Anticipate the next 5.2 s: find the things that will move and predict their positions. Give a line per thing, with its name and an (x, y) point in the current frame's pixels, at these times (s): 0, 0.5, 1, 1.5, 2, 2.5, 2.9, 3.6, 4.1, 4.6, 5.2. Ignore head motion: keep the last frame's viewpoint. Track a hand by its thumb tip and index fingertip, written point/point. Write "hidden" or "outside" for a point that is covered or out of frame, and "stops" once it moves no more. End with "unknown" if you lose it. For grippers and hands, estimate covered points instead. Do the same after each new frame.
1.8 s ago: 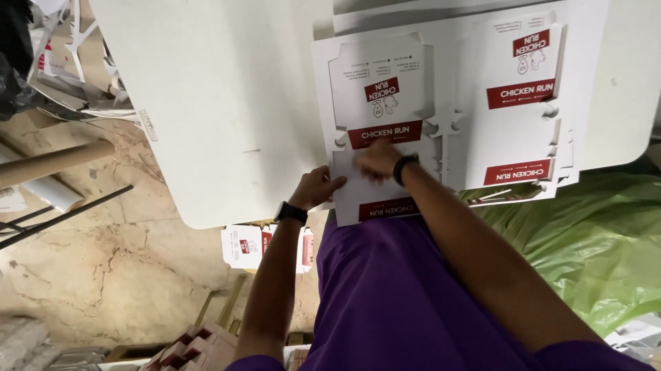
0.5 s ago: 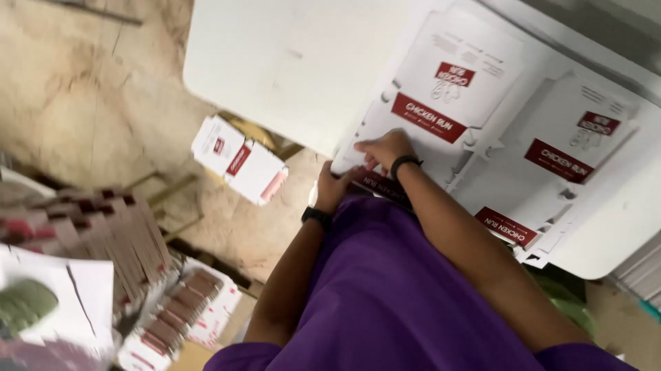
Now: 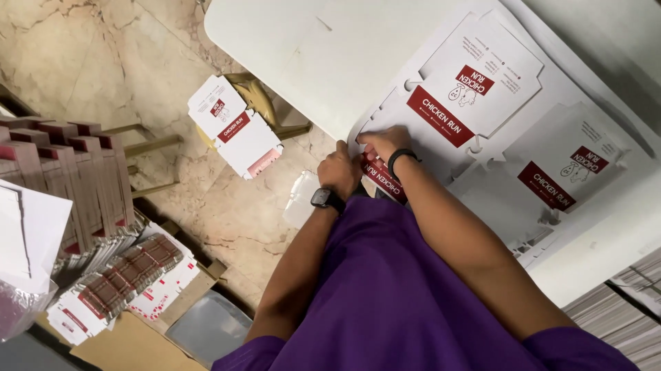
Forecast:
thick white die-cut cardboard frame: (487, 157) (489, 154) (487, 151) (488, 147) (490, 151) (479, 155) (473, 154) (488, 151) (478, 153) (468, 148) (449, 145)
left hand: (362, 157)/(345, 153) (359, 162)/(354, 171) (357, 159)/(351, 169) (361, 163)/(351, 170) (351, 162)/(340, 171) (356, 142)/(331, 157) (350, 146)/(333, 157) (373, 142)/(341, 151) (388, 171)/(435, 162) (385, 163)/(446, 182) (384, 165)/(445, 180)
right hand: (356, 139)/(364, 151) (354, 154)/(369, 167) (353, 149)/(365, 160) (352, 144)/(367, 159) (358, 148)/(379, 144) (357, 153)/(372, 161) (368, 133)/(375, 155) (386, 143)/(386, 150) (391, 187)/(372, 185) (375, 184)/(362, 185) (343, 191)/(350, 193)

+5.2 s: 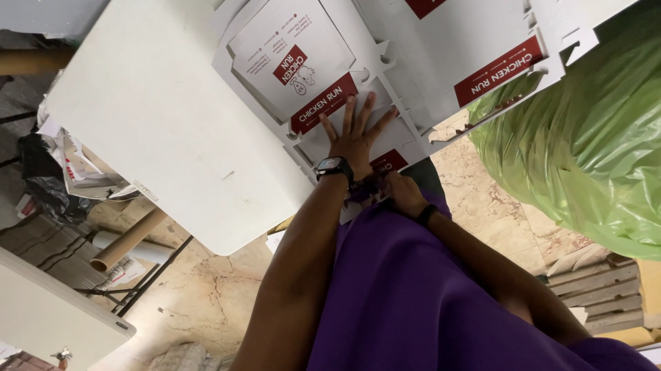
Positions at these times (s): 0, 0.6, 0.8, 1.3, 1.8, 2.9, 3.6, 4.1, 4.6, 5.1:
left hand: (359, 166)/(393, 110) (360, 166)/(393, 107) (371, 177)/(393, 108) (362, 169)/(390, 108) (409, 160)/(371, 92) (392, 155)/(373, 90) (391, 158)/(374, 89) (388, 155)/(374, 90) (380, 148)/(373, 101) (296, 151)/(284, 124)
right hand: (384, 195)/(389, 187) (398, 168)/(387, 173) (405, 176)/(393, 186) (427, 157)/(403, 167) (419, 137)/(402, 154) (421, 145)/(417, 169) (405, 140)/(416, 165) (420, 158)/(423, 156) (429, 138)/(430, 163) (429, 136)/(427, 168)

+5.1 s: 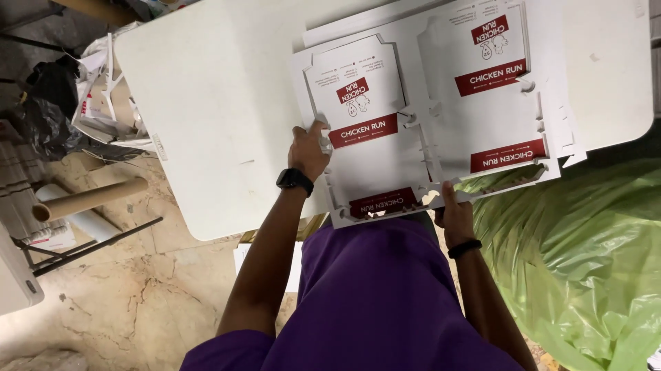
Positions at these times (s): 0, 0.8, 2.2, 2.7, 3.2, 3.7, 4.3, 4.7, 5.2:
thick white die-cut cardboard frame: (422, 115) (417, 116) (413, 116) (413, 113) (422, 109) (428, 105) (454, 99) (423, 110) (247, 146)
left hand: (327, 155)/(328, 129) (322, 153)/(323, 134) (316, 154)/(321, 134) (314, 153)/(319, 133) (313, 149)/(314, 126) (311, 153)/(311, 126) (299, 161)/(311, 131) (275, 182)/(275, 156) (170, 257)/(166, 237)
right hand: (448, 179)/(436, 207) (534, 135)/(540, 113) (538, 99)/(532, 74) (545, 93)/(534, 68) (583, 70)/(561, 43) (621, 68)/(598, 27) outside/(653, 17) (617, 75)/(587, 36) (323, 45)/(288, 34)

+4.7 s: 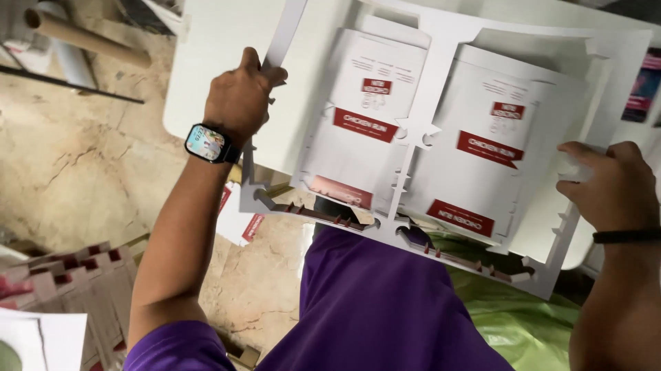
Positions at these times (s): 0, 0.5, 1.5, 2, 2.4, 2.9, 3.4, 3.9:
thick white die-cut cardboard frame: (417, 129) (264, 67) (279, 55) (266, 46) (256, 36) stops
left hand: (263, 99)/(277, 77) (128, 108)/(136, 90) (238, 127)/(229, 118) (244, 126)/(218, 116) (287, 124)/(272, 102) (319, 118)/(307, 116) (323, 106)/(313, 103) (351, 85)/(345, 91)
right hand: (566, 186)/(563, 143) (373, 16)/outside outside (337, 15)/outside (525, 192)/(543, 181) (494, 230)/(520, 227) (481, 231)/(490, 230) (519, 166)/(538, 165)

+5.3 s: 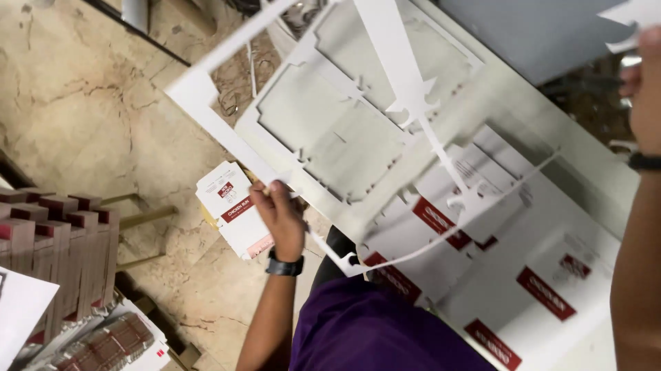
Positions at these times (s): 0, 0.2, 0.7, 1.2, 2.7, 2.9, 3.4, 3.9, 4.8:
thin white die-cut cardboard frame: (415, 105) (370, 78) (353, 89) (355, 92) (358, 99) (359, 98) (361, 102) (358, 98) (355, 99)
left hand: (273, 186)/(273, 187) (279, 163)/(281, 168) (286, 158)/(289, 165) (287, 155)/(290, 164) (296, 58)/(313, 33) (298, 55)/(315, 32) (304, 72)/(319, 40) (313, 63)/(327, 52) (306, 67)/(325, 50)
right hand: (640, 45)/(637, 40) outside outside (427, 19)/(426, 16) (428, 23)/(427, 17) (427, 22)/(426, 16) (426, 23)/(426, 18) (427, 29)/(429, 30) (400, 143)/(411, 131)

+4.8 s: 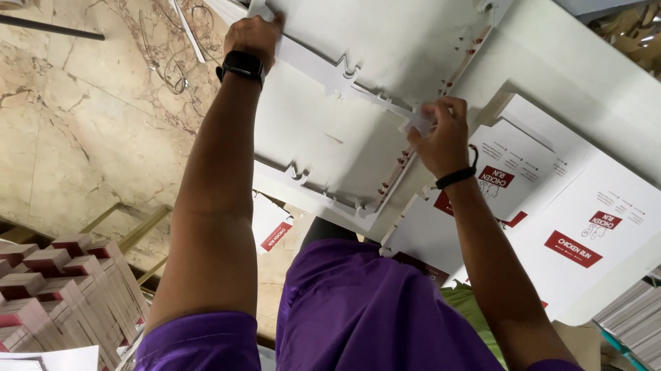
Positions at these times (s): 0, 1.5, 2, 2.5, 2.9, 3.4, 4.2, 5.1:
left hand: (263, 45)/(280, 10) (259, 56)/(281, 9) (263, 51)/(274, 22) (250, 52)/(274, 21) (259, 53)/(273, 24) (251, 56)/(274, 14) (253, 62)/(275, 21) (400, 219)/(384, 199)
right hand: (410, 131)/(422, 114) (414, 129)/(421, 110) (412, 129)/(418, 113) (409, 129)/(419, 111) (411, 130)/(420, 111) outside outside (511, 264)/(523, 258)

